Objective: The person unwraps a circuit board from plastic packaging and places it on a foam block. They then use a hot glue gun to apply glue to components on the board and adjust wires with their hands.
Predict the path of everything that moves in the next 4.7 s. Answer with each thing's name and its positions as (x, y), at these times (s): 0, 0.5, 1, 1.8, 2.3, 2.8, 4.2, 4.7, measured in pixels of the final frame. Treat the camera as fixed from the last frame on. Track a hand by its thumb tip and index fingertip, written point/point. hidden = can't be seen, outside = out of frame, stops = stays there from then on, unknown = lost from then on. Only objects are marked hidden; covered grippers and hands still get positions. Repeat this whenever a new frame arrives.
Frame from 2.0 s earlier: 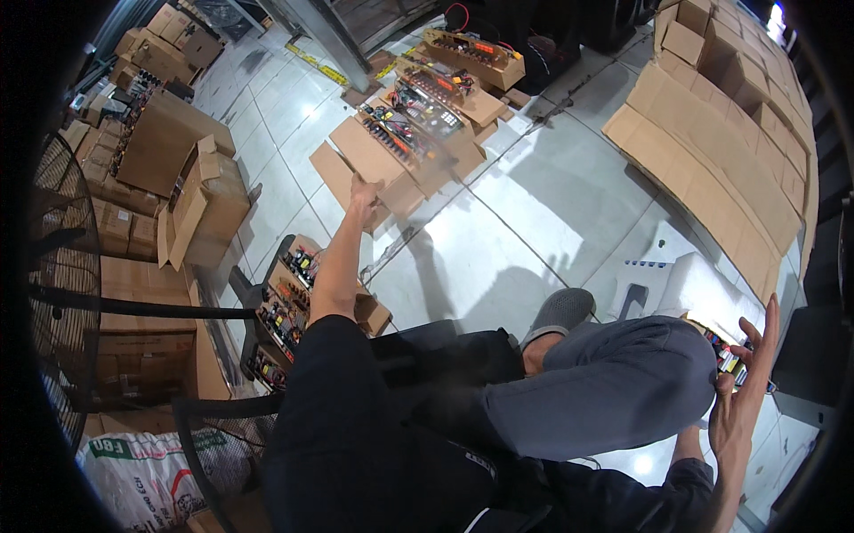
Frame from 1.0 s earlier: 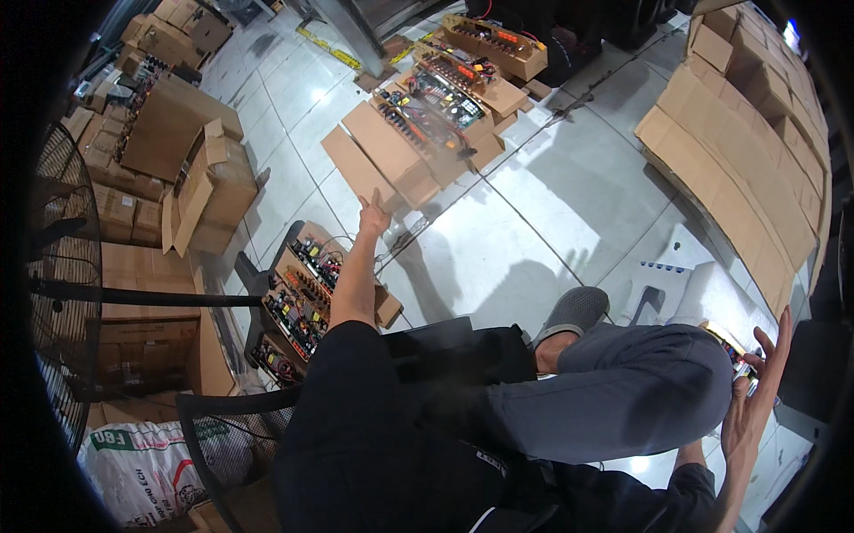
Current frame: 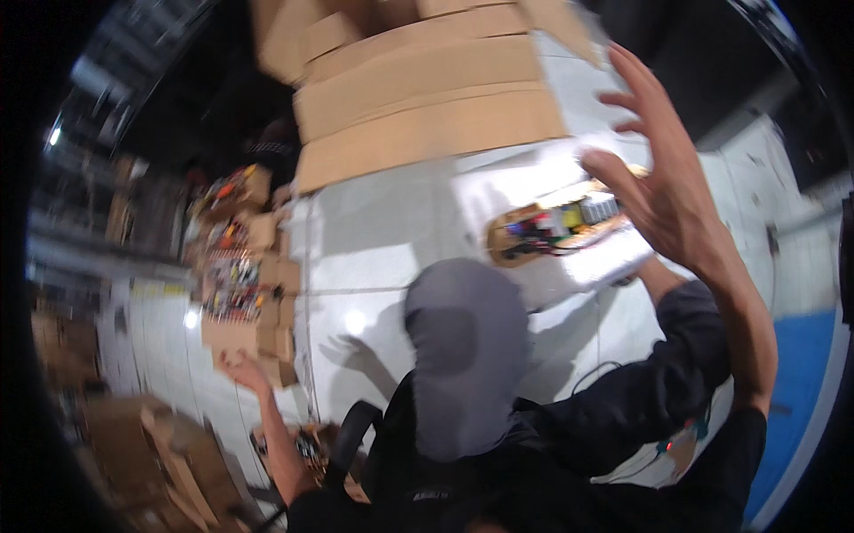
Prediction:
circuit board with gold panel and wires: (563, 221) (563, 221) (576, 211) (602, 172) (600, 145) (597, 164) (562, 215) (555, 200)
left hand: (236, 350)/(220, 351) (476, 165)/(477, 146) (594, 237)/(576, 166) (608, 129)/(606, 131) (584, 94)/(586, 106) (580, 160)/(578, 172) (518, 222)/(506, 199) (524, 190)/(504, 166)
right hand: (583, 154)/(606, 56) (645, 124)/(640, 112) (669, 136)/(666, 128) (672, 166)/(656, 161) (626, 244)/(627, 216) (649, 228)/(632, 187) (645, 212)/(615, 154) (543, 288)/(531, 265)

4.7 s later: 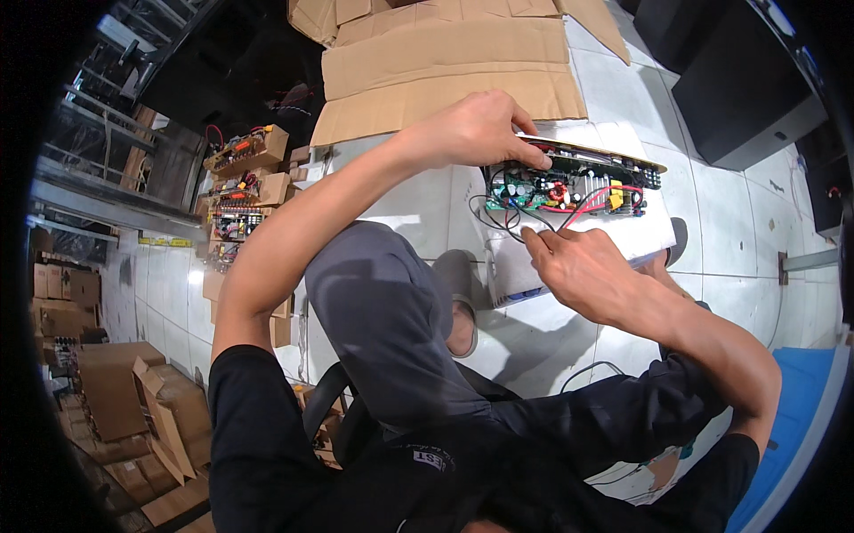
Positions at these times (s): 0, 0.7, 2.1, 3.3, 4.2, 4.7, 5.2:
left hand: (539, 165)/(523, 142) (506, 187)/(508, 155) (613, 189)/(607, 165) (602, 185)/(607, 166) (608, 184)/(606, 166) stops
right hand: (550, 269)/(541, 244) (577, 279)/(553, 249) (626, 187)/(631, 170) (619, 189)/(628, 169) (623, 173)/(629, 175) (623, 177)/(630, 173) (622, 180)/(633, 173)

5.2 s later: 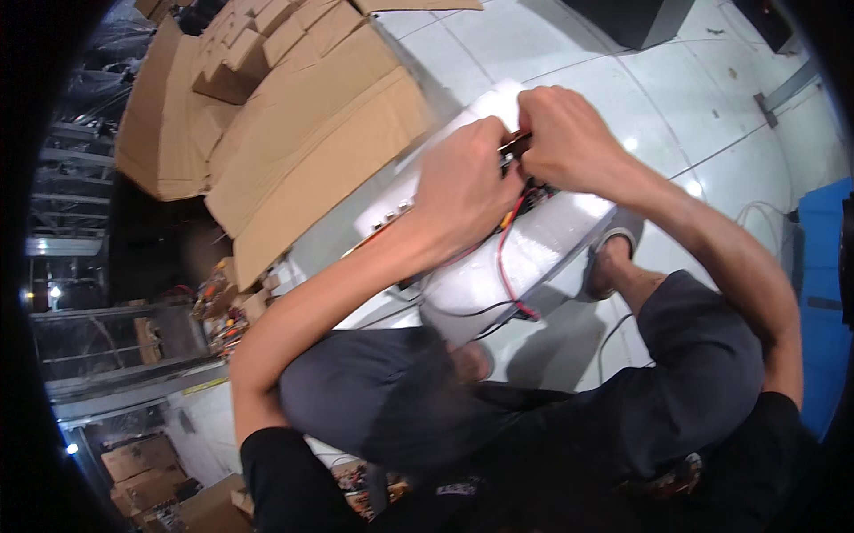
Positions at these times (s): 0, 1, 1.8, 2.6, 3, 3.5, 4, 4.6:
left hand: (516, 167)/(500, 146) (520, 162)/(497, 143) (503, 155)/(486, 144) (503, 152)/(484, 145) (503, 176)/(504, 156) (487, 183)/(480, 173) (486, 178)/(478, 169) (492, 171)/(484, 162)
right hand: (528, 151)/(537, 134) (524, 147)/(525, 139) (522, 150)/(510, 139) (519, 144)/(507, 135) (562, 114)/(554, 97) (558, 150)/(546, 141) (530, 183)/(529, 174) (538, 199)/(518, 163)

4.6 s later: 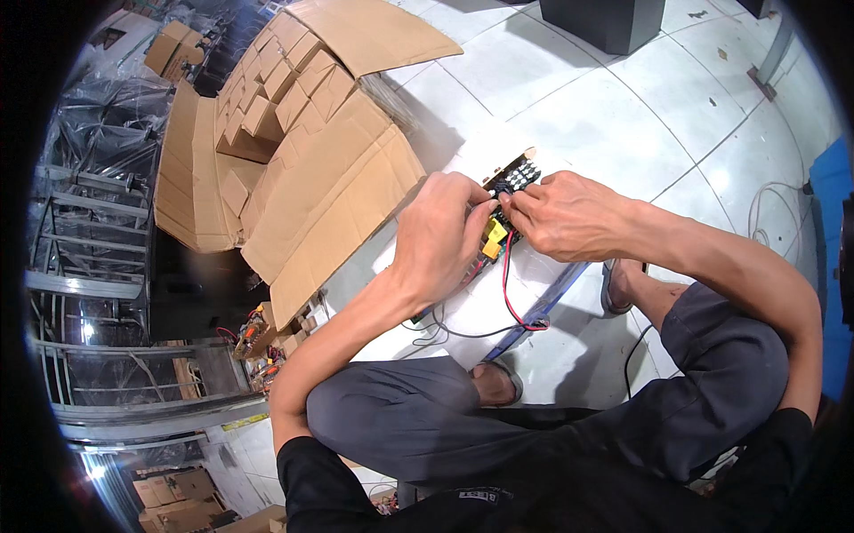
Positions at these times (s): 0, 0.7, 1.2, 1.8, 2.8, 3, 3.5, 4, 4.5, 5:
left hand: (484, 208)/(475, 201) (484, 205)/(475, 202) (484, 201)/(476, 191) (499, 199)/(482, 184) (503, 185)/(488, 185) (501, 185)/(488, 190) (492, 194)/(484, 195) (494, 183)/(484, 192) (486, 190)/(479, 192) (494, 185)/(480, 192)
right hand: (532, 227)/(510, 196) (505, 184)/(506, 153) (503, 181)/(513, 172) (517, 189)/(510, 177) (518, 183)/(521, 172) (520, 181)/(513, 168) (512, 183)/(515, 172) (514, 183)/(510, 175) (506, 183)/(504, 176) (506, 185)/(506, 177)

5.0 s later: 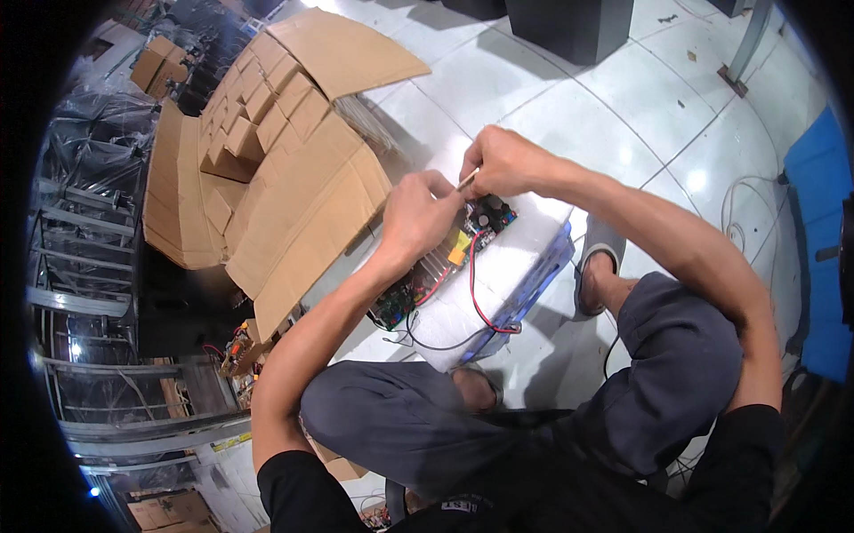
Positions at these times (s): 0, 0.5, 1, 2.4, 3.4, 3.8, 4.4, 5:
left hand: (459, 199)/(447, 206) (460, 203)/(452, 203) (466, 206)/(454, 204) (469, 206)/(458, 203) (470, 207)/(459, 203) (472, 205)/(458, 202) (460, 198)/(445, 181) (454, 250)/(444, 240)
right hand: (470, 199)/(470, 191) (474, 200)/(474, 188) (477, 198)/(478, 190) (481, 196)/(481, 189) (478, 197)/(480, 187) (467, 183)/(482, 186) (465, 171)/(483, 183) (482, 142)/(493, 152)

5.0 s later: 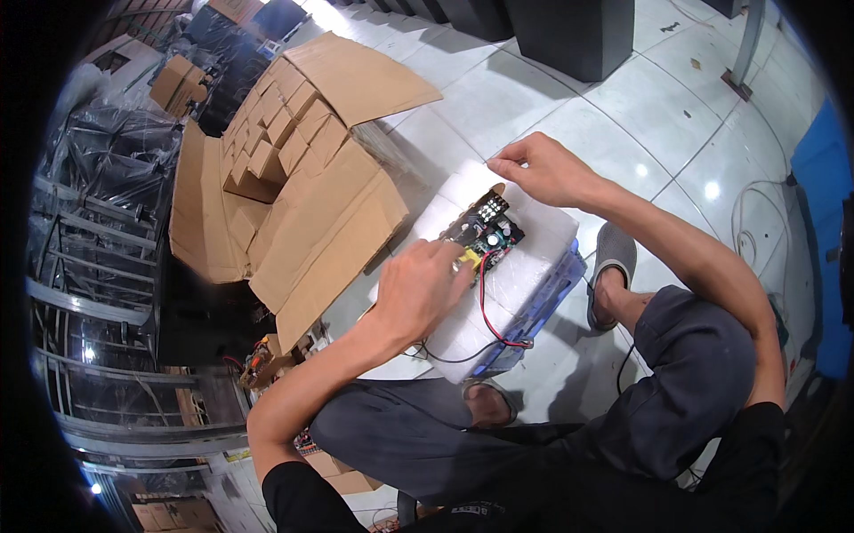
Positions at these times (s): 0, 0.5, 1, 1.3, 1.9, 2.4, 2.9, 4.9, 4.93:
circuit board with gold panel and wires: (454, 260) (458, 264) (457, 261) (457, 262) (443, 258) (446, 259) (444, 259) (445, 275) (442, 274)
teal hot glue gun: (773, 324) (773, 324) (773, 324) (773, 324) (768, 328) (771, 327) (785, 343) (809, 382) (797, 383)
left hand: (467, 267)/(458, 257) (453, 256)/(450, 245) (443, 250)/(440, 240) (429, 243)/(428, 233) (424, 241)/(419, 234) (427, 243)/(423, 234) (427, 243)/(420, 238) (468, 262)/(453, 255) (461, 265)/(446, 258)
right hand: (492, 164)/(503, 172) (646, 202)/(640, 206) (686, 269)/(674, 274) (695, 296)/(686, 299) (754, 351)/(768, 357) (755, 348)/(757, 357) (766, 359)/(770, 373) unknown

